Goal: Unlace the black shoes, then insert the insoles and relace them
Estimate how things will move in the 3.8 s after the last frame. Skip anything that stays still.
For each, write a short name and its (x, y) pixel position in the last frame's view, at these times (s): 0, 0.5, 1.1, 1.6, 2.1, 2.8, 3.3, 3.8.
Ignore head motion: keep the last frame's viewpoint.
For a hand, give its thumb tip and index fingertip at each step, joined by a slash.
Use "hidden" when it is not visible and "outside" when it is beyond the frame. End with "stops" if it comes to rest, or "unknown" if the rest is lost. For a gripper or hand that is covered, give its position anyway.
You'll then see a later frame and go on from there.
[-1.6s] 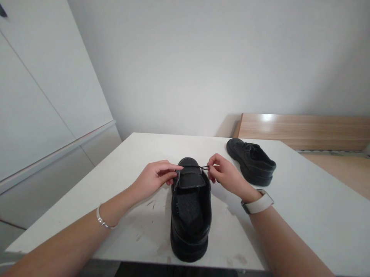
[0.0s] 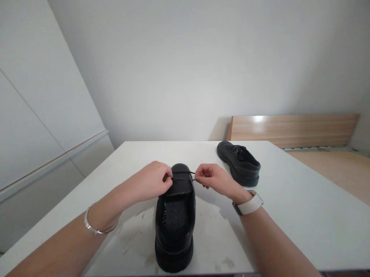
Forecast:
black shoelace: (182, 172) (182, 172) (179, 174) (179, 169) (169, 174) (172, 160) (151, 107) hidden
left hand: (168, 180)/(171, 186) (168, 180)/(169, 185) (169, 178)/(170, 183) (177, 172)/(178, 175) (176, 166)/(167, 159) (177, 160)/(174, 158) (180, 173)/(193, 179) (193, 188)/(194, 176)
right hand: (194, 180)/(197, 180) (192, 179)/(194, 180) (187, 177)/(185, 182) (185, 170)/(183, 172) (171, 170)/(173, 165) (177, 129)/(179, 128) unknown

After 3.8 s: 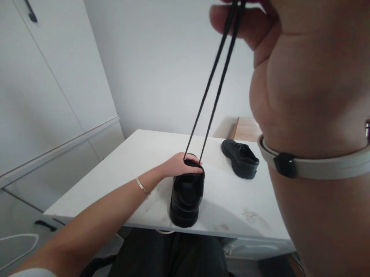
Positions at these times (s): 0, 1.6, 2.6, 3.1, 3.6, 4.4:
black shoelace: (211, 92) (192, 161) (192, 163) (192, 163) (191, 164) (190, 161)
left hand: (202, 171)/(203, 163) (134, 130)/(140, 131) (177, 165)/(178, 168) (178, 166)/(179, 169) (183, 166)/(187, 164) (181, 142)/(180, 146)

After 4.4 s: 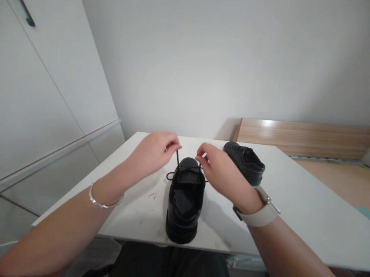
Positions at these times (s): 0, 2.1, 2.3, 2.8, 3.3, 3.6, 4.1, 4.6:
black shoelace: (188, 167) (192, 162) (215, 161) (214, 147) (193, 167) (188, 171) stops
left hand: (179, 146)/(178, 151) (178, 136)/(178, 133) (219, 140)/(230, 143) (214, 146)/(217, 146) (183, 123)/(182, 122) (143, 130)/(142, 131) (170, 169)/(172, 171) (176, 174)/(179, 178)

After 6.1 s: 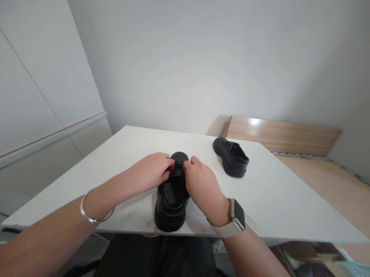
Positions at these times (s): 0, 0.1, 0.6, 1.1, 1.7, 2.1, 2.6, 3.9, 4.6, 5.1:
black shoelace: (179, 162) (179, 162) (178, 157) (183, 153) (180, 155) (178, 164) stops
left hand: (168, 170)/(169, 175) (170, 169)/(169, 174) (178, 123)/(176, 124) (188, 128)/(184, 130) (184, 139)/(187, 132) (154, 140)/(153, 142) (164, 172)/(166, 174) (167, 173)/(168, 174) (168, 171)/(171, 172) (170, 174)/(173, 173)
right hand: (190, 170)/(185, 173) (189, 169)/(185, 173) (197, 125)/(195, 125) (186, 129)/(184, 130) (190, 139)/(191, 139) (210, 146)/(213, 150) (193, 175)/(191, 175) (194, 177)/(188, 178) (199, 176)/(189, 176) (200, 178)/(190, 178)

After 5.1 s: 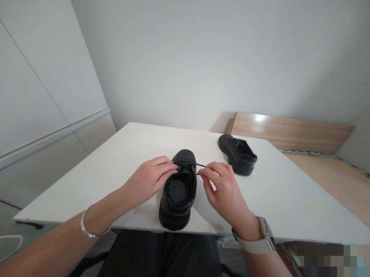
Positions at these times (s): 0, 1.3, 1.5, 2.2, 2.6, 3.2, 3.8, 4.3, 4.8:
black shoelace: (186, 163) (187, 163) (187, 163) (184, 164) (185, 163) (187, 155) (186, 158) (190, 170) (191, 162)
left hand: (176, 172)/(180, 171) (174, 169)/(178, 170) (176, 170)/(179, 170) (178, 170)/(181, 171) (179, 168)/(182, 170) (192, 148)/(189, 149) (191, 162)/(190, 170) (186, 169)/(192, 170) (184, 167)/(188, 170)
right hand: (207, 176)/(197, 176) (210, 176)/(199, 175) (207, 174)/(198, 173) (192, 176)/(186, 166) (195, 171)/(189, 173) (192, 150)/(189, 151) (193, 162)/(187, 160) (196, 175)/(189, 174) (195, 161)/(193, 163)

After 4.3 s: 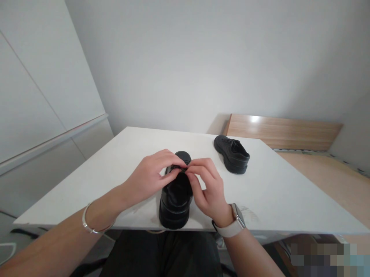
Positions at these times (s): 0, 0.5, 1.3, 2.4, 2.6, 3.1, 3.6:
black shoelace: (184, 168) (186, 161) (182, 157) (183, 162) (182, 165) (185, 169) (188, 160)
left hand: (181, 167)/(186, 168) (179, 165)/(183, 168) (186, 154)/(184, 152) (186, 167)/(190, 169) (184, 167)/(188, 167) (185, 170)/(186, 169) (184, 164)/(185, 171)
right hand: (190, 173)/(184, 171) (190, 160)/(188, 162) (180, 158)/(180, 158) (182, 165)/(178, 159) (185, 169)/(182, 162) (190, 176)/(186, 178) (187, 163)/(181, 165)

